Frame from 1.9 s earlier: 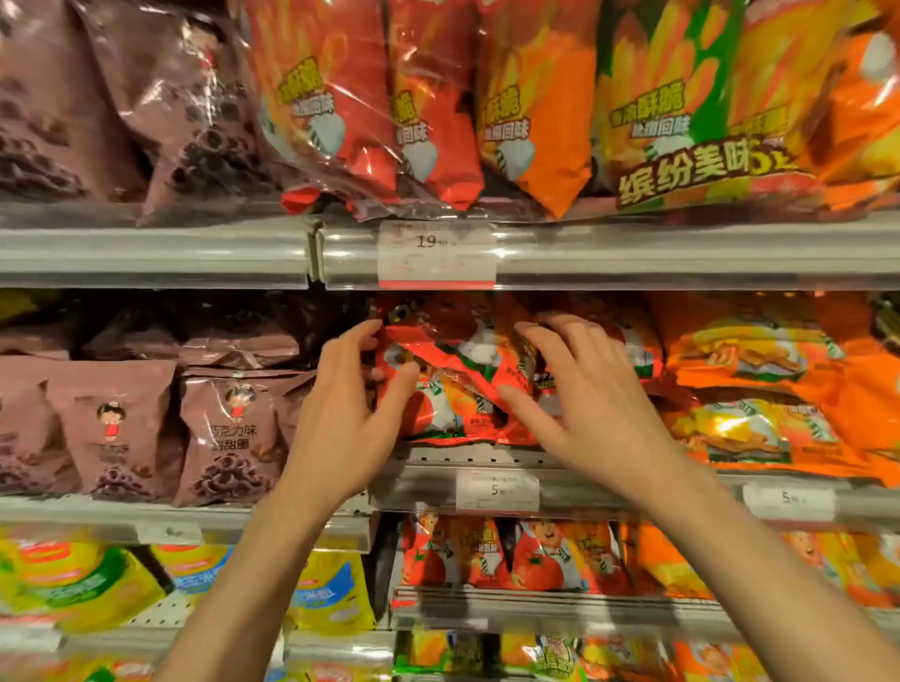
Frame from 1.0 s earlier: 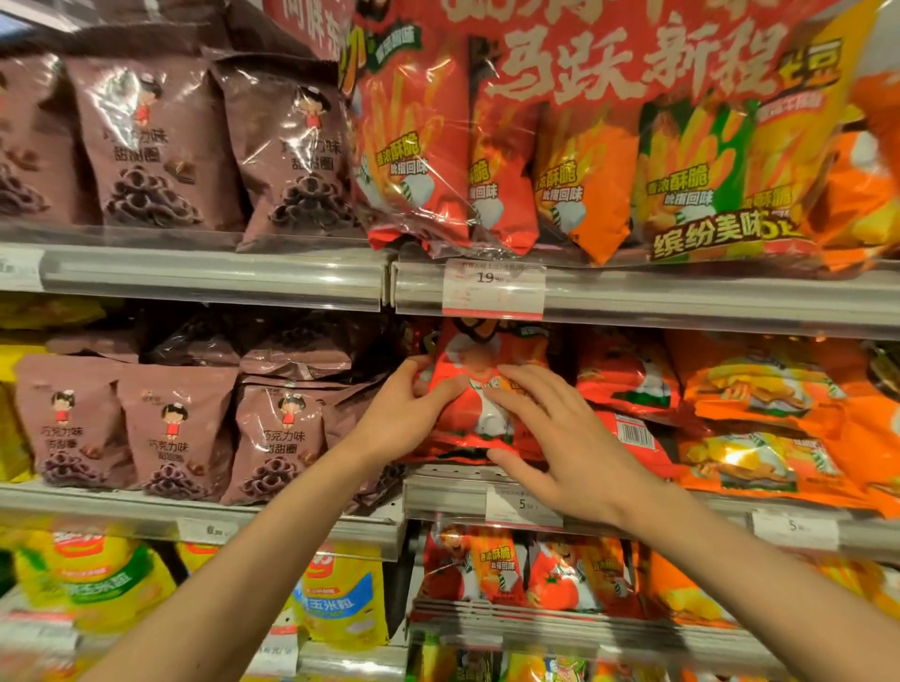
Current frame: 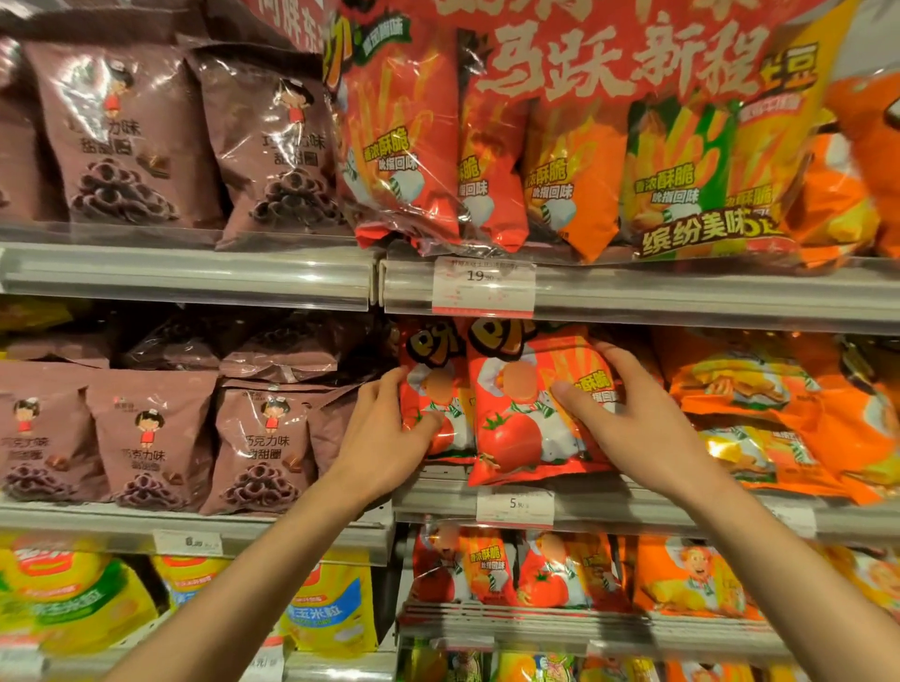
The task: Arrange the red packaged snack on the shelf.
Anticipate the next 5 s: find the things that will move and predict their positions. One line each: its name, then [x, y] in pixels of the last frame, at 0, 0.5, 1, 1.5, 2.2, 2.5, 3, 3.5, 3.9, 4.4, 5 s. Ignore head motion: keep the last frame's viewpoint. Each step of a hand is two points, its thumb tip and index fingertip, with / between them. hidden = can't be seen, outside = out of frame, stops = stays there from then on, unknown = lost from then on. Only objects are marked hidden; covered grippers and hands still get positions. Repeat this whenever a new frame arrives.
red tomato snack bag: [539, 404] [570, 400] [570, 405] [569, 406] [463, 402] [440, 397] [444, 392] [456, 394] stops
red tomato snack bag: [436, 391] [453, 388] [454, 375] [459, 370] hidden hidden hidden hidden hidden hidden hidden
red tomato snack bag: [615, 367] [615, 367] [615, 367] [615, 367] [615, 367] [615, 367] [615, 367] [615, 367] [602, 373] [605, 371] [590, 391]
left hand: [440, 414]/[410, 366] [450, 382]/[422, 345] [467, 396]/[440, 337] [457, 394]/[443, 338] [430, 389]/[392, 323] [424, 400]/[394, 339] [431, 400]/[413, 355] [454, 390]/[450, 365] [580, 370]/[555, 355] [588, 360]/[563, 339] [567, 402]/[543, 367]
right hand: [560, 383]/[591, 339] [597, 383]/[627, 348] [595, 401]/[621, 360] [600, 403]/[626, 360] [484, 397]/[513, 356] [464, 397]/[490, 364] [470, 402]/[485, 352] [546, 384]/[537, 366] [659, 418]/[659, 397] [668, 406]/[663, 380] [635, 377]/[667, 345]

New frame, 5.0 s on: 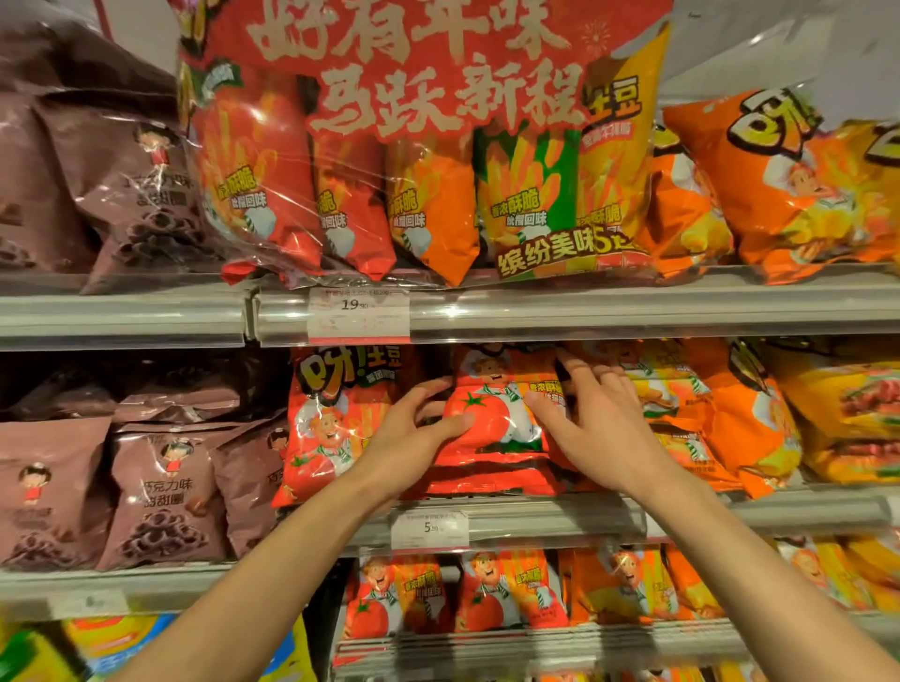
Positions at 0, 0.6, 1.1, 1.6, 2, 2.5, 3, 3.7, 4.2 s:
red tomato snack bag: [499, 408] [510, 421] [479, 441] [369, 439] [353, 441] [353, 440] [361, 438] [368, 440] [370, 440]
red tomato snack bag: [492, 478] hidden hidden [493, 451] [467, 439] [496, 410] [494, 425] [489, 428] [492, 406]
orange snack bag: [657, 384] [657, 384] [657, 384] [657, 384] [580, 399] stops
left hand: [469, 421]/[452, 387] [510, 384]/[469, 337] [452, 407]/[425, 353] [361, 404]/[335, 351] [331, 407]/[310, 350] [334, 405]/[310, 350] [340, 405]/[322, 356] [345, 411]/[318, 360] [343, 416]/[315, 363]
right hand: [530, 392]/[567, 357] [555, 386]/[570, 363] [556, 373]/[547, 396] [510, 406]/[514, 384] [459, 474]/[468, 400] [518, 384]/[523, 390] [502, 393]/[550, 364] [474, 421]/[540, 396] [488, 400]/[535, 386]

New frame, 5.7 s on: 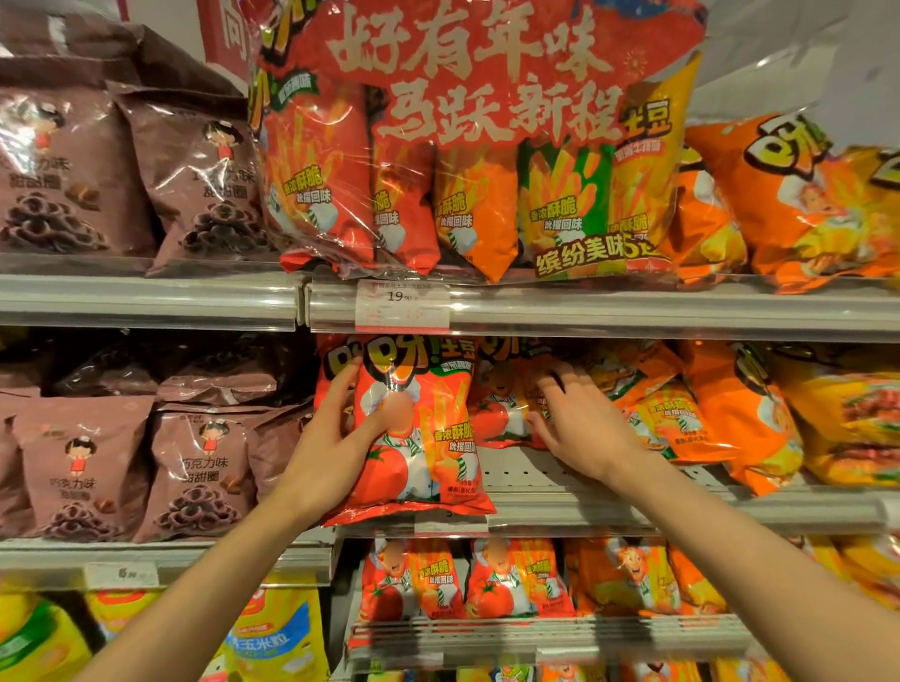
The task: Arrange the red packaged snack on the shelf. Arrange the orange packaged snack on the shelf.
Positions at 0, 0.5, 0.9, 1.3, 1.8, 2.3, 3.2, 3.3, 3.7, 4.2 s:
red tomato snack bag: [412, 429] [457, 429] [492, 420] [512, 410] [515, 411] [515, 411] [514, 404] stops
red tomato snack bag: [509, 394] [543, 401] [543, 401] hidden hidden hidden hidden hidden hidden hidden
orange snack bag: [629, 373] [614, 386] [625, 384] [620, 383] [617, 390] [617, 390] [617, 390] [617, 390] [617, 390] [624, 394]
left hand: [392, 402]/[360, 353] [442, 402]/[400, 352] [485, 390]/[438, 361] [492, 385]/[453, 360] [512, 406]/[461, 381] [509, 415]/[463, 367] [533, 570]/[526, 538] [545, 566]/[540, 537] [663, 525]/[653, 501] [673, 435]/[649, 402]
right hand: [531, 414]/[542, 378] [585, 410]/[606, 386] [605, 405]/[624, 388] [604, 411]/[626, 391] [540, 449]/[559, 372] [559, 433]/[566, 382] [697, 605]/[688, 586] [723, 607]/[713, 585] [834, 550]/[805, 535] [827, 454]/[802, 438]

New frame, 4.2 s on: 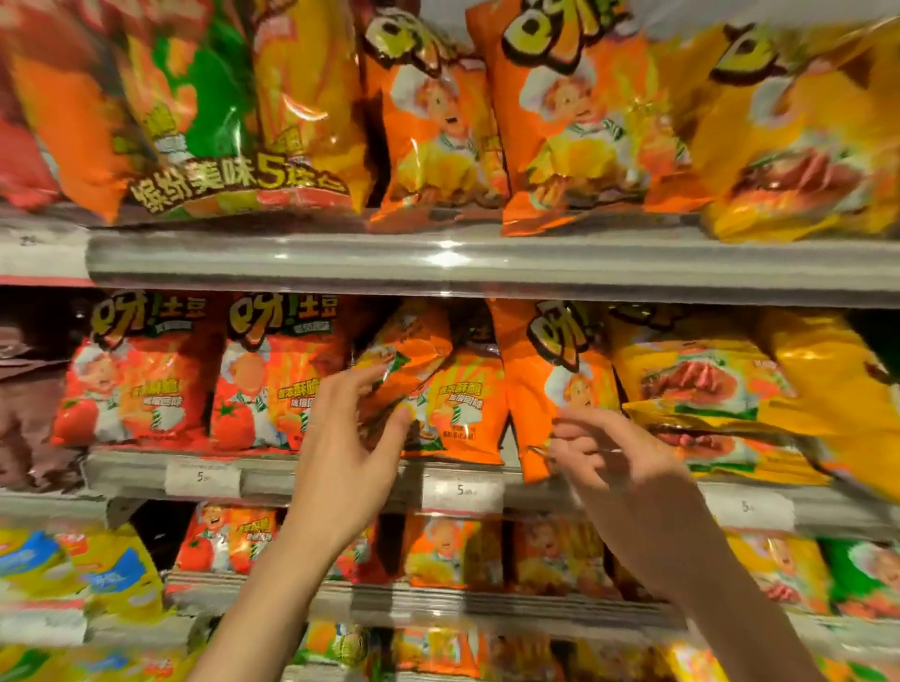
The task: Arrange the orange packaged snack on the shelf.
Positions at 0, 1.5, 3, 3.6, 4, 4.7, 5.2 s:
orange snack bag: [405, 359] [429, 380] [349, 404] [296, 393] [299, 393] stops
orange snack bag: [457, 408] [457, 408] [455, 395] [432, 377] [428, 360] [426, 352] [426, 351]
left hand: [406, 409]/[389, 370] [383, 365]/[361, 324] [311, 413]/[300, 336] [261, 397]/[233, 324] [259, 396]/[237, 324] [269, 396]/[245, 325] [268, 397]/[248, 326]
right hand: [557, 441]/[553, 420] [464, 365]/[489, 345] [456, 389]/[488, 374] [427, 395]/[489, 350] [425, 373]/[470, 334] [426, 390]/[449, 333] [426, 391]/[436, 325]

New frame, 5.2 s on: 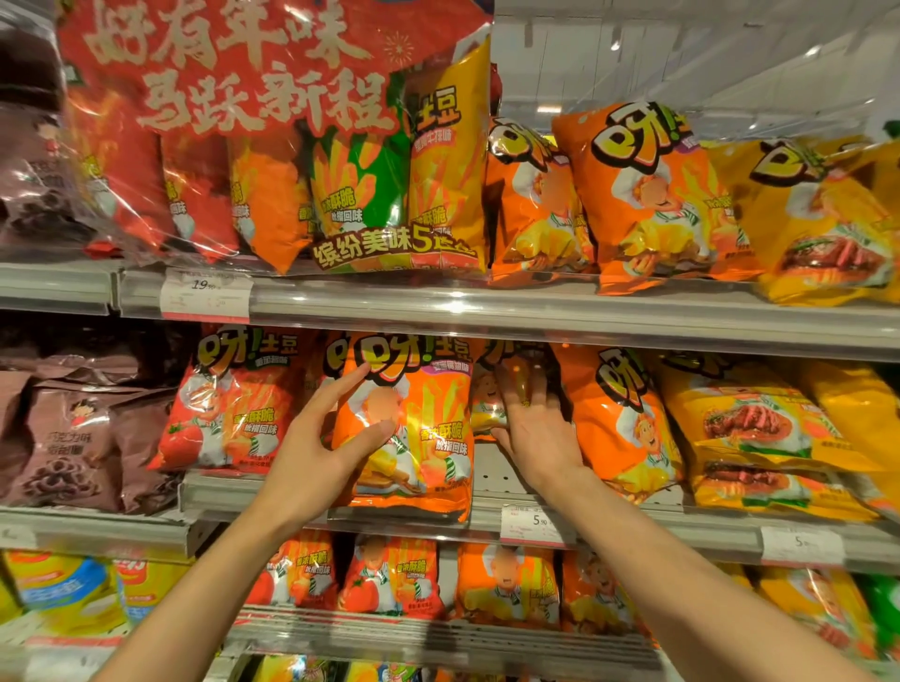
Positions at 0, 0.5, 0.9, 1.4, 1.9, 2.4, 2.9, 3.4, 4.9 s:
orange snack bag: [409, 425] [412, 424] [477, 418] [489, 416] stops
orange snack bag: [503, 389] [507, 394] [567, 402] [567, 402] [567, 402] [567, 402] hidden hidden hidden
left hand: [390, 424]/[371, 361] [398, 427]/[377, 364] [471, 422]/[439, 365] [468, 436]/[449, 377] [468, 444]/[457, 385] [552, 435]/[548, 412] [650, 446]/[586, 374] [604, 442]/[575, 378] [526, 532]/[535, 518]
right hand: [493, 427]/[504, 366] [499, 432]/[509, 384] [529, 435]/[544, 378] [510, 455]/[533, 386] [500, 455]/[521, 391] [648, 423]/[650, 412] [699, 441]/[704, 447] [657, 465]/[664, 410] [652, 585]/[636, 584]

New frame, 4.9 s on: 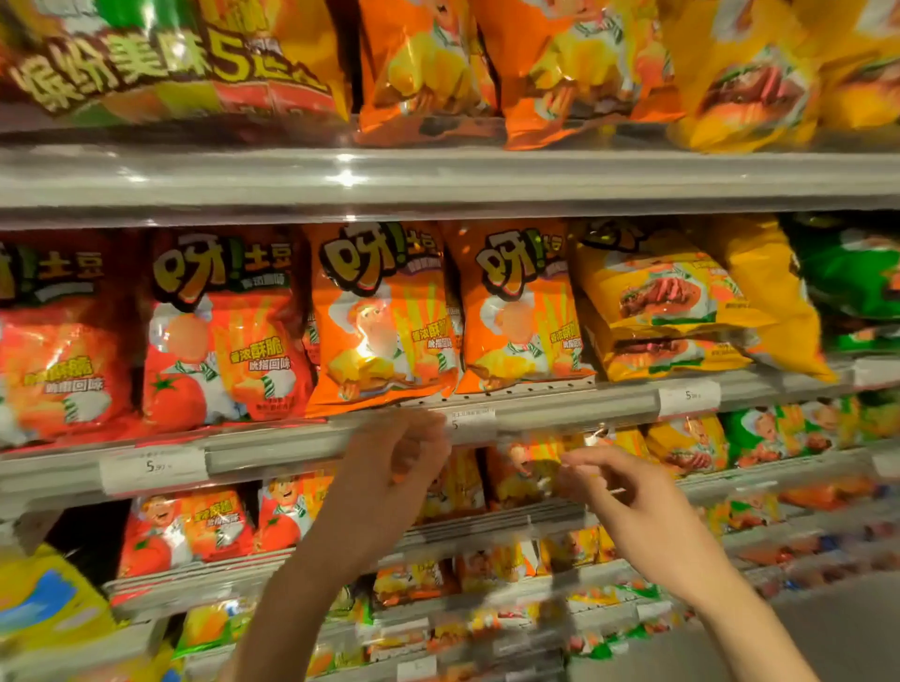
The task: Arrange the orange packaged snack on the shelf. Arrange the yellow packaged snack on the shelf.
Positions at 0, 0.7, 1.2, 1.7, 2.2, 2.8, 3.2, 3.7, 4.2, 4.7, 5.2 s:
yellow steak snack bag: [661, 281] [661, 281] [661, 281] [667, 281] [661, 284] [660, 284] [663, 284] [666, 282] [664, 282] [665, 282] [687, 289]
yellow steak snack bag: [766, 293] [766, 293] [766, 293] [747, 272] [736, 287] [735, 300] [731, 298] [737, 294] [734, 289] [736, 286] [761, 281]
left hand: [442, 441]/[451, 425] [665, 443]/[664, 427] [662, 310]/[621, 289] [683, 260]/[605, 263] [661, 270]/[610, 263] [660, 272]/[606, 261] [662, 274]/[614, 261] [662, 275]/[627, 264] [661, 272]/[618, 258] [662, 274]/[623, 259] [688, 282]/[639, 262]
right hand: [570, 466]/[555, 467] [804, 435]/[787, 435] [830, 327]/[811, 301] [776, 310]/[764, 314] [767, 284]/[742, 267] [761, 280]/[783, 240] [763, 263]/[788, 235] [780, 275]/[810, 231] [751, 281]/[784, 234] [752, 301]/[762, 260] [787, 292]/[767, 268]

